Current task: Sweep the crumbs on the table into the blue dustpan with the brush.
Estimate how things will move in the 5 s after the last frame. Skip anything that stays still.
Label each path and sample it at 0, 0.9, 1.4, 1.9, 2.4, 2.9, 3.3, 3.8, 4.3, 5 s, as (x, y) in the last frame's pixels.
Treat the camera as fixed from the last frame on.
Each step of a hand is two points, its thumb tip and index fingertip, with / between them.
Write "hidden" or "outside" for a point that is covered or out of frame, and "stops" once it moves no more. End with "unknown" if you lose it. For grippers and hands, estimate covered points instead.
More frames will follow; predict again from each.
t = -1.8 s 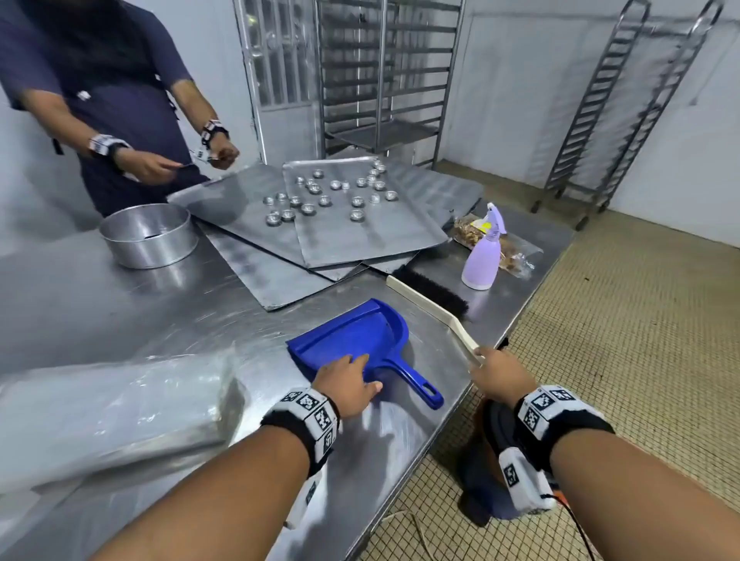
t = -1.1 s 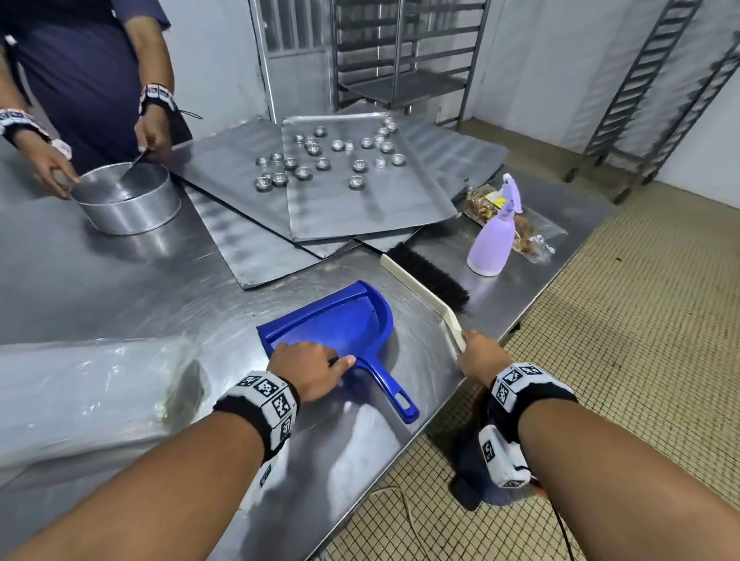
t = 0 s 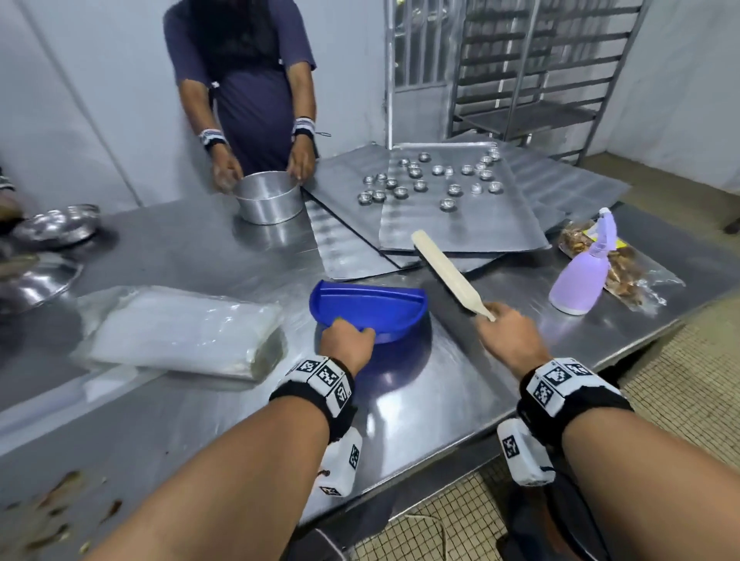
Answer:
blue dustpan: (369, 310) outside outside outside outside outside outside outside outside outside
cream hand brush with black bristles: (451, 275) (10, 351) outside outside outside outside outside outside outside outside
pile of brown crumbs: (58, 515) (58, 515) (58, 515) (58, 515) (58, 515) (58, 515) outside outside (31, 548) outside
left hand: (362, 328)/(348, 332) outside outside outside outside outside outside outside outside outside
right hand: (481, 316)/(481, 303) (109, 376)/(120, 355) outside outside outside outside outside outside (70, 458)/(77, 442) outside

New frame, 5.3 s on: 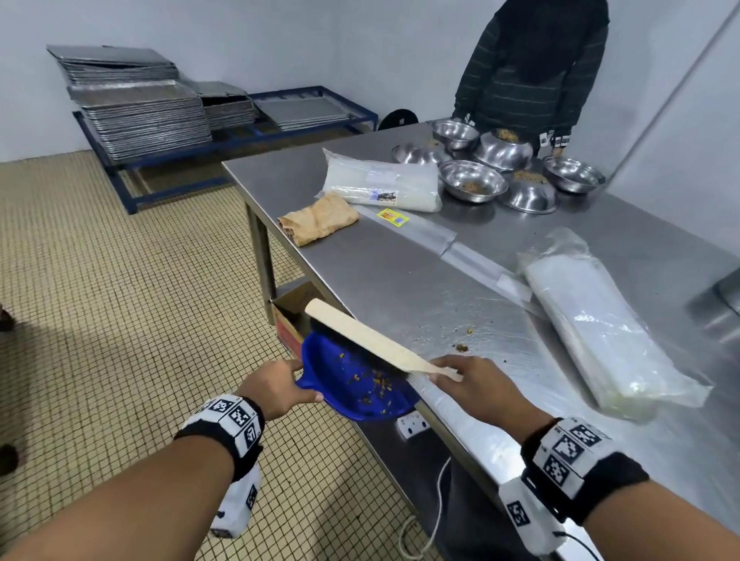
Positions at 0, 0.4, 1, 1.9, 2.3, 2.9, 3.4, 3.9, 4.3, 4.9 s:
blue dustpan: (355, 377) (367, 380) (373, 387) (382, 400) (384, 401) (386, 404) (410, 429) (432, 450) (429, 458) (399, 416)
cream hand brush with black bristles: (371, 339) (485, 296) (445, 336) (516, 350) (425, 382) (514, 330) (556, 341) (485, 402) (452, 440) (509, 332)
pile of brown crumbs: (372, 384) (385, 387) (389, 395) (396, 411) (401, 413) (402, 415) (421, 440) (436, 455) (440, 469) (411, 423)
left hand: (324, 391)/(310, 362) (339, 404)/(319, 371) (345, 412)/(323, 379) (354, 422)/(335, 388) (356, 422)/(338, 390) (359, 427)/(339, 392) (387, 453)/(364, 412) (418, 481)/(382, 437) (410, 482)/(376, 435) (374, 444)/(348, 405)
right hand: (430, 373)/(426, 364) (526, 336)/(525, 329) (505, 379)/(498, 369) (570, 402)/(564, 392) (491, 438)/(479, 421) (563, 382)/(560, 373) (601, 393)/(599, 385) (553, 459)/(535, 434) (528, 495)/(506, 468) (560, 376)/(549, 366)

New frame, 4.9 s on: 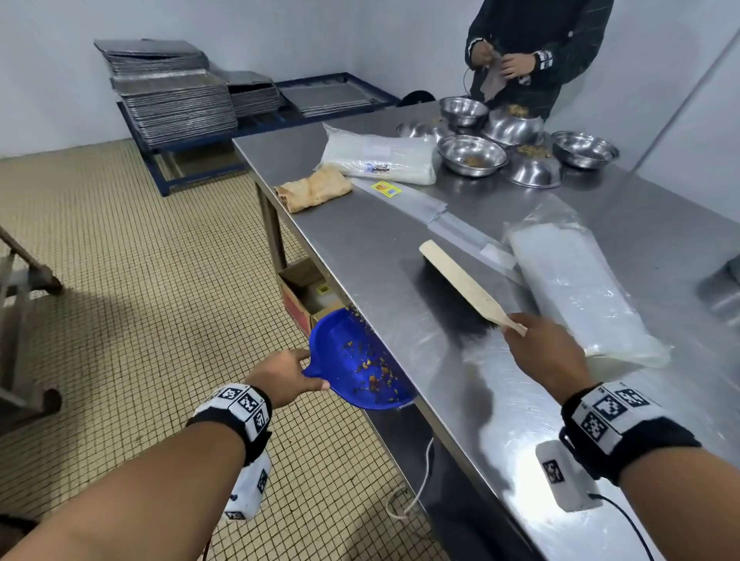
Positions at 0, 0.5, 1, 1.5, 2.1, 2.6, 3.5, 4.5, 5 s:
blue dustpan: (360, 361) (349, 353) (338, 340) (333, 327) (332, 324) (330, 328) (334, 342) (328, 352) (330, 347)
cream hand brush with black bristles: (465, 285) (366, 316) (352, 274) (346, 258) (339, 289) (325, 256) (332, 291) (321, 339) (318, 306)
pile of brown crumbs: (377, 372) (368, 365) (353, 352) (352, 335) (351, 331) (348, 337) (350, 350) (339, 371) (348, 356)
left hand: (331, 381)/(315, 349) (318, 370)/(304, 340) (304, 358)/(295, 332) (308, 347)/(291, 319) (304, 340)/(292, 314) (300, 347)/(288, 320) (301, 357)/(295, 333) stops
right hand: (508, 325)/(502, 319) (425, 356)/(416, 344) (401, 302)/(400, 293) (397, 274)/(394, 268) (388, 284)/(387, 285) (375, 262)/(377, 262) (378, 296)/(379, 297) (368, 359)/(370, 358) (363, 336)/(362, 310)

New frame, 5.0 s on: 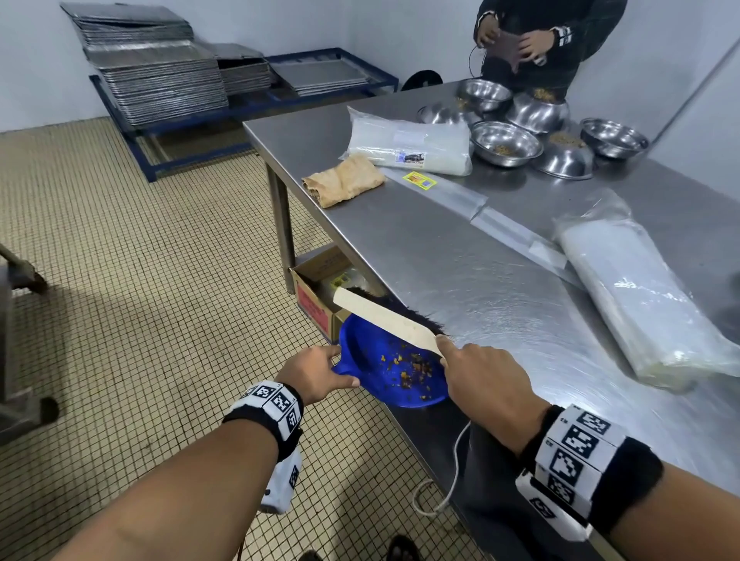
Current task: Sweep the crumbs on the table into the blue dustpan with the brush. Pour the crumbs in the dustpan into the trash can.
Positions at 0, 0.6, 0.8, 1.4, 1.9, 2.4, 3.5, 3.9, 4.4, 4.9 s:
blue dustpan: (391, 360) (387, 363) (387, 362) (384, 359) (375, 356) (380, 358) (364, 348) (327, 303) (375, 220) (568, 199)
cream hand brush with black bristles: (390, 320) (383, 340) (389, 323) (388, 325) (376, 328) (380, 315) (359, 305) (334, 250) (429, 165) (646, 161)
pile of brown crumbs: (412, 370) (405, 380) (406, 372) (403, 368) (395, 373) (401, 367) (386, 357) (345, 312) (397, 227) (588, 214)
left hand: (361, 378)/(344, 344) (358, 383)/(343, 352) (355, 381)/(340, 349) (354, 375)/(337, 341) (349, 375)/(333, 344) (351, 377)/(337, 347) (338, 368)/(321, 338) (293, 332)/(269, 303) (331, 245)/(315, 224) (519, 215)/(493, 186)
right hand: (448, 355)/(439, 325) (441, 376)/(429, 355) (444, 362)/(437, 336) (438, 365)/(432, 340) (425, 370)/(418, 345) (432, 362)/(426, 332) (411, 346)/(405, 322) (391, 293)/(384, 273) (475, 228)/(468, 208) (674, 229)/(666, 209)

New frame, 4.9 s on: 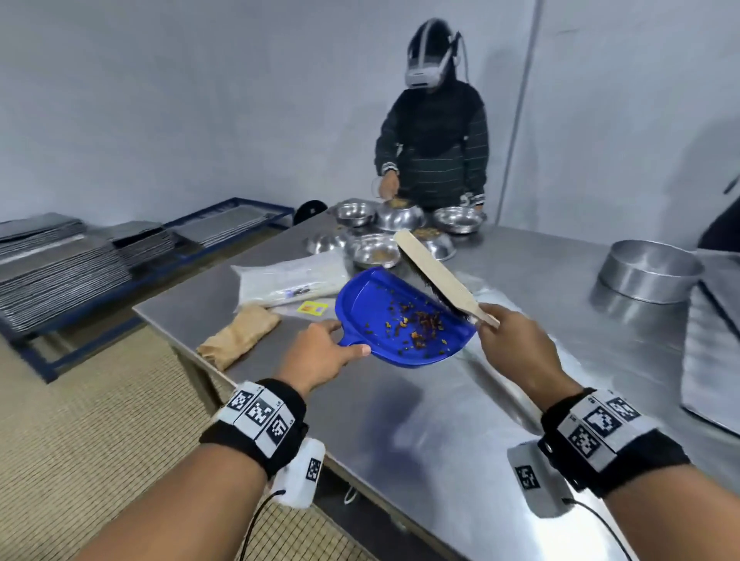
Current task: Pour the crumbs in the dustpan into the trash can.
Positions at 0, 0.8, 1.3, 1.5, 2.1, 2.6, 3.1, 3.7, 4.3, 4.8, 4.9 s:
blue dustpan: (401, 318) (625, 333) outside outside hidden hidden hidden hidden hidden hidden hidden
cream hand brush with black bristles: (439, 275) (697, 311) outside hidden hidden hidden hidden hidden hidden hidden hidden
pile of brown crumbs: (421, 325) (643, 351) outside hidden hidden hidden hidden hidden hidden hidden hidden
left hand: (366, 347)/(344, 323) (576, 339)/(562, 314) outside outside unknown
right hand: (479, 321)/(471, 303) (724, 380)/(732, 364) outside unknown

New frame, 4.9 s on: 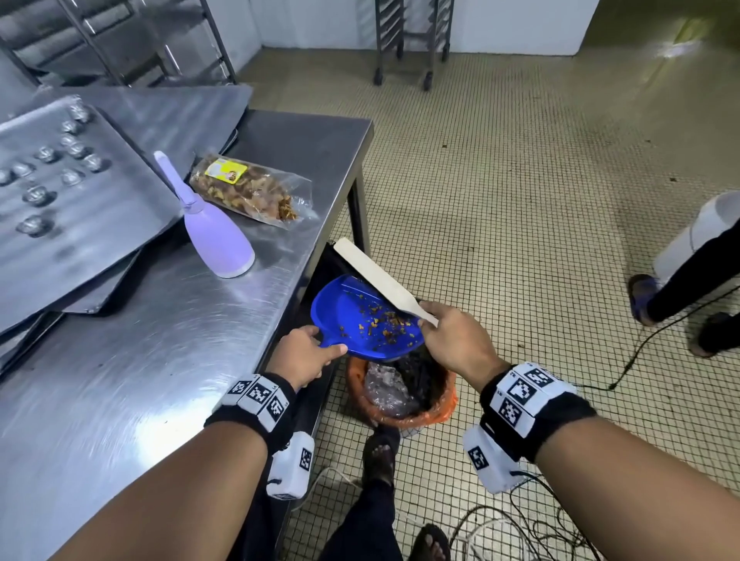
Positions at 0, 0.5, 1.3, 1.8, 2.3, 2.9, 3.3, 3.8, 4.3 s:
blue dustpan: (367, 320) (358, 360) (376, 371) (378, 365) (385, 368) stops
cream hand brush with black bristles: (379, 279) (365, 333) (379, 357) (390, 358) (397, 362) (399, 363) (407, 347) (413, 359) (408, 365)
pile of brown crumbs: (386, 326) (373, 369) hidden hidden hidden hidden (401, 369) (403, 371) hidden
left hand: (343, 345)/(323, 329) (345, 382)/(331, 375) (362, 385)/(353, 378) (365, 376)/(355, 372) (371, 380)/(364, 373) stops
right hand: (422, 316)/(419, 302) (400, 363)/(398, 349) (414, 389)/(411, 381) (424, 388)/(420, 379) (431, 392)/(428, 382) (432, 391)/(428, 381) (435, 379)/(432, 369) (444, 388)/(440, 379) (443, 395)/(439, 385)

